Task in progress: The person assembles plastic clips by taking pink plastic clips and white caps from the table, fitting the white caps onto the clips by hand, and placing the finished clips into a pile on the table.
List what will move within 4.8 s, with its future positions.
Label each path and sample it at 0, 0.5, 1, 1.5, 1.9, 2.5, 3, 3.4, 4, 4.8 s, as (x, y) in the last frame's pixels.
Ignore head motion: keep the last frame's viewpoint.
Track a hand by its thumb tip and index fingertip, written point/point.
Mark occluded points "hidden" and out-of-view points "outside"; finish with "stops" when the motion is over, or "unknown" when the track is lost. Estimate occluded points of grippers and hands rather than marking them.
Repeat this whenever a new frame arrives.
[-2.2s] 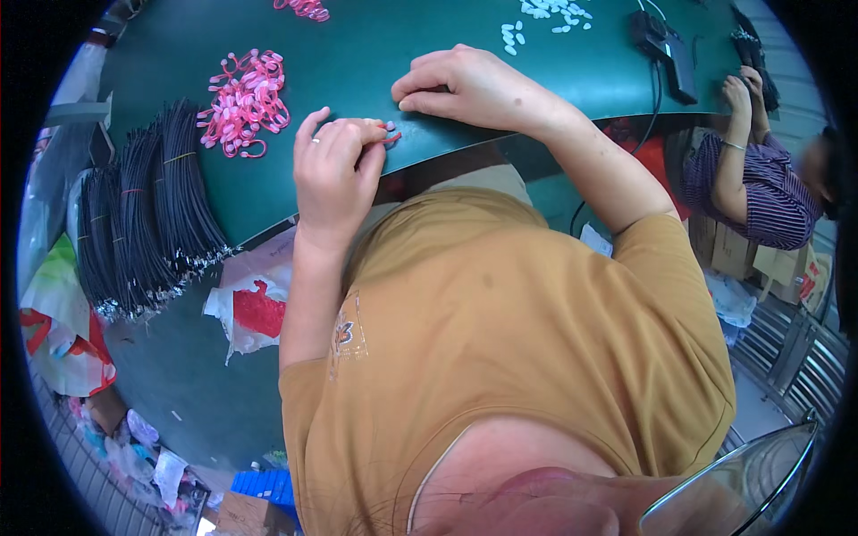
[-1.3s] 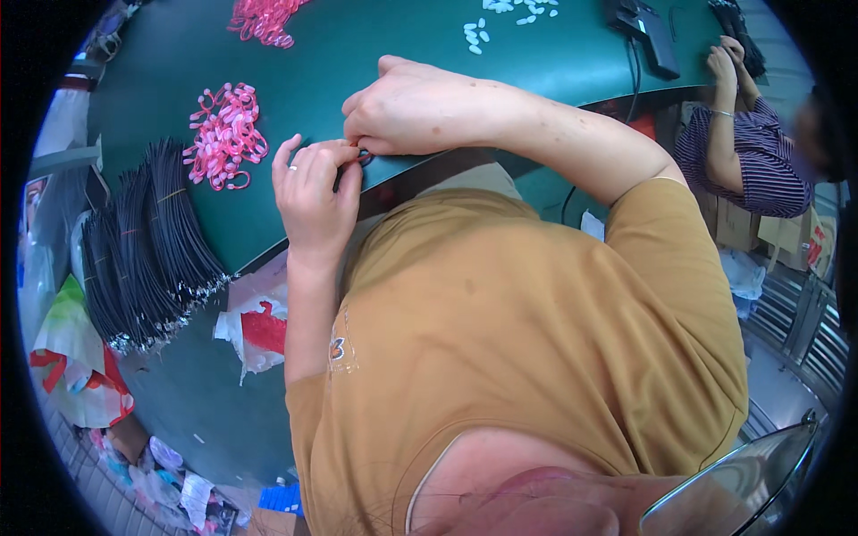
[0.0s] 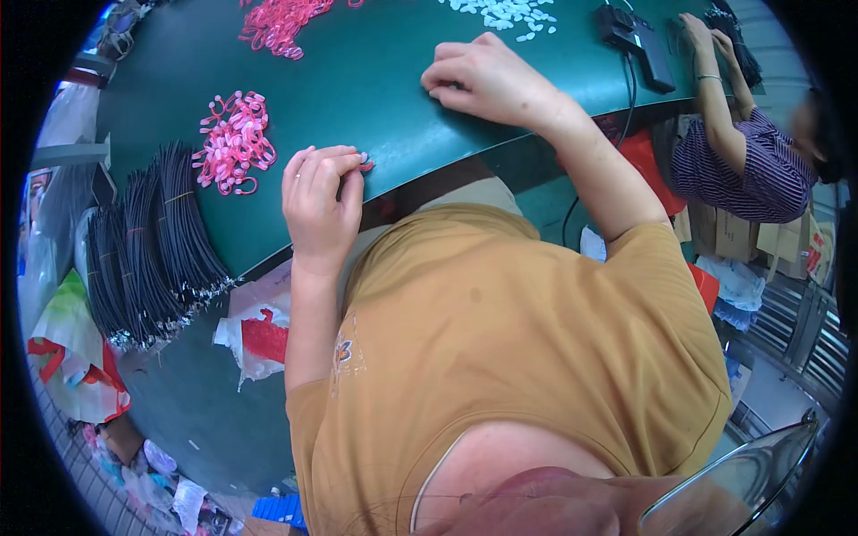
small white cap: hidden (454, 82) (454, 82) (444, 93) (433, 115) (426, 114) (422, 103) (412, 100) (368, 163) (369, 163)
right hand: (436, 90)/(433, 88) (477, 58)/(473, 48) (469, 73)/(470, 70) (448, 94)/(451, 88) (438, 117)/(446, 113) (448, 113)/(431, 110) (431, 106)/(423, 101) (417, 100)/(417, 98) (379, 168)/(373, 159) (384, 163)/(374, 158)

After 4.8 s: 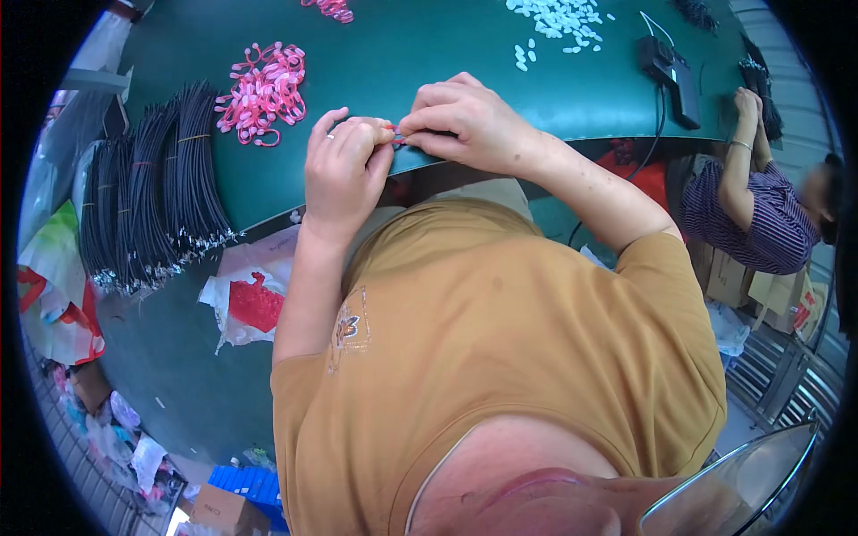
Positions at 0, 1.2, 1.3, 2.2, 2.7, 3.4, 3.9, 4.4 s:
pink plastic clip: hidden (337, 13) (354, 27) (400, 133) stops
small white cap: hidden hidden hidden hidden (531, 55) (451, 106) stops
left hand: (384, 141)/(385, 139) (248, 108)/(256, 80) (263, 114)/(268, 87) (388, 130)/(391, 121) stops
right hand: (414, 141)/(405, 134) (340, 26)/(340, 5) (352, 26)/(350, 13) (557, 53)/(553, 49) (540, 58)/(534, 51) (458, 107)/(451, 99) (457, 102)/(445, 93) (469, 95)/(462, 90)

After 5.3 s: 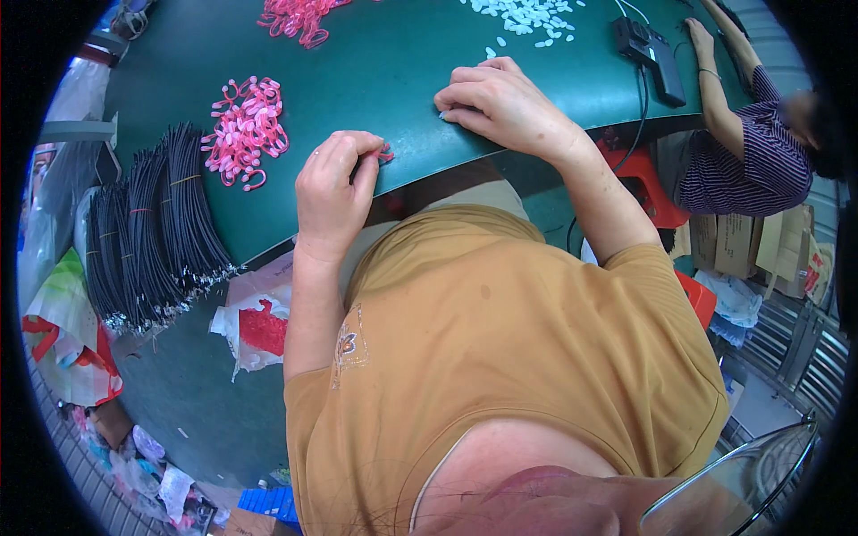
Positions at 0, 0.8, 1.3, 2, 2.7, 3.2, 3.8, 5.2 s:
small white cap: (444, 115) (437, 114) (444, 112) (384, 140) (384, 143) hidden hidden (399, 143)
right hand: (449, 117)/(444, 109) (442, 121)/(436, 113) (448, 113)/(447, 103) (395, 141)/(388, 139) (401, 135)/(396, 131) (396, 146)/(389, 141) (402, 147)/(395, 145) (495, 44)/(485, 38)

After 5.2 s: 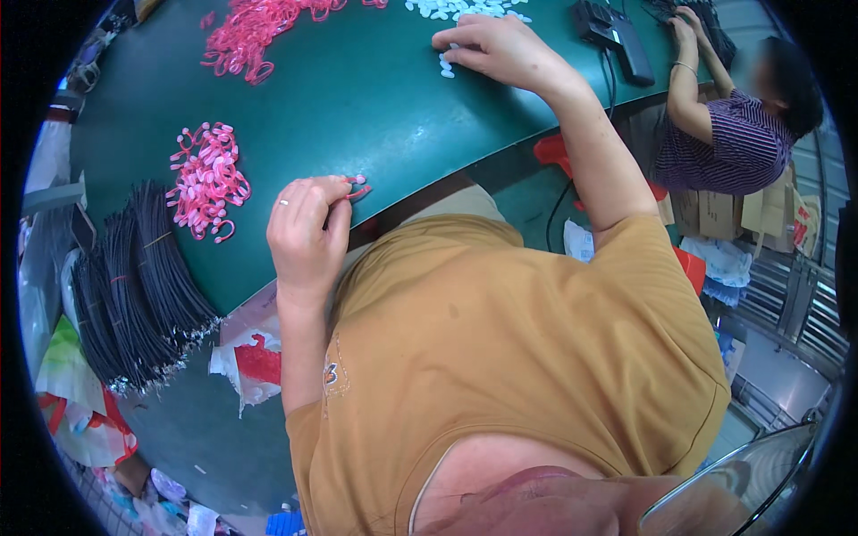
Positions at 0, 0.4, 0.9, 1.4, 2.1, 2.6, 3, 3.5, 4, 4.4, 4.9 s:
small white cap: (445, 64) (446, 66) (428, 113) (431, 112) (398, 148) (389, 141) (386, 140) (359, 183) hidden hidden hidden
right hand: (449, 49)/(439, 43) (453, 64)/(450, 54) (448, 108)/(432, 107) (440, 117)/(445, 107) (403, 142)/(403, 139) (399, 131)/(396, 124) (394, 144)/(391, 134) (370, 182)/(360, 176) (378, 187)/(366, 183) (377, 179)/(362, 173) (381, 185)/(376, 185)

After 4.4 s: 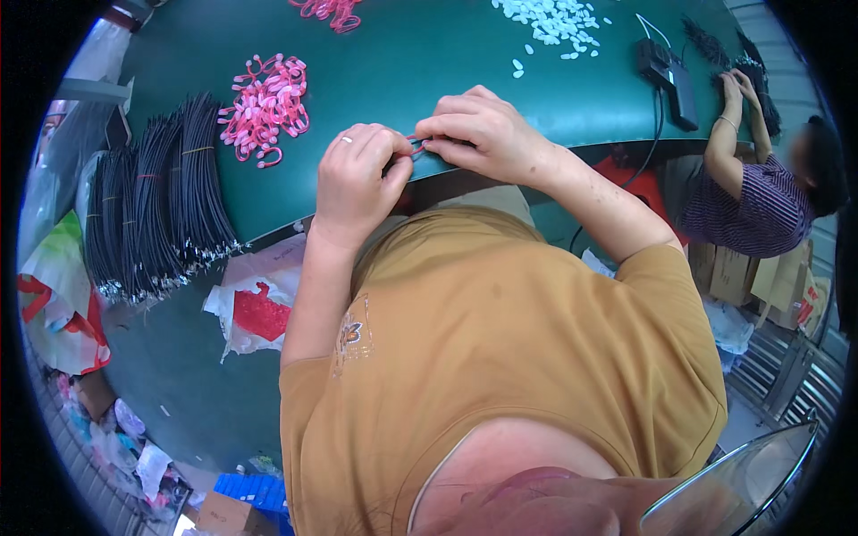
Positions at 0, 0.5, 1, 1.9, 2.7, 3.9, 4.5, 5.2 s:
pink plastic clip: (417, 146) (414, 152) (319, 125) hidden hidden hidden hidden hidden
pink plastic clip: hidden hidden hidden (410, 54) (425, 120) (402, 138) (402, 144) (400, 149)
pink plastic clip: hidden hidden hidden (416, 52) (439, 62) stops
small white cap: hidden hidden hidden hidden (529, 81) (529, 81) (514, 86) (467, 107)
left hand: (401, 152)/(399, 150) (400, 153)/(400, 150) (307, 131)/(309, 123) (398, 72)/(398, 67) (407, 126)/(416, 120) (386, 137)/(396, 122) (387, 143)/(395, 130) (383, 147)/(391, 137)
right hand: (432, 146)/(420, 137) (434, 154)/(429, 152) (456, 124)/(451, 113) (511, 70)/(511, 60) (436, 139)/(429, 127) (498, 107)/(493, 102) (513, 89)/(514, 85) (495, 100)/(495, 96)

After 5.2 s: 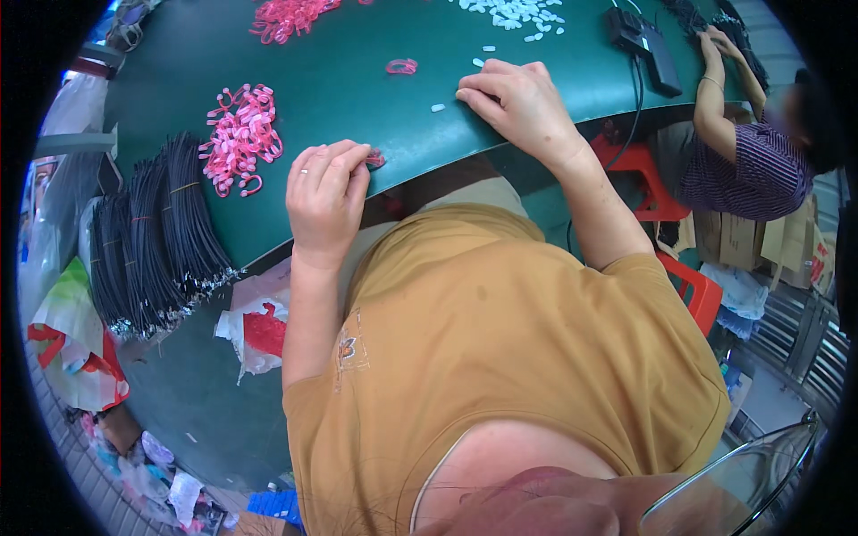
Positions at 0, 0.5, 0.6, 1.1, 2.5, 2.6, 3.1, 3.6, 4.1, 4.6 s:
small white cap: (437, 107) (436, 110) (433, 115) (425, 126) hidden hidden (379, 149) (379, 149) (379, 149) hidden
right hand: (464, 95)/(465, 91) (444, 116)/(444, 105) (440, 120)/(439, 111) (431, 130)/(430, 120) (382, 153)/(384, 145) (384, 158)/(382, 150) (389, 147)/(384, 144) (386, 159)/(378, 150) (392, 145)/(383, 139) (385, 152)/(378, 146)

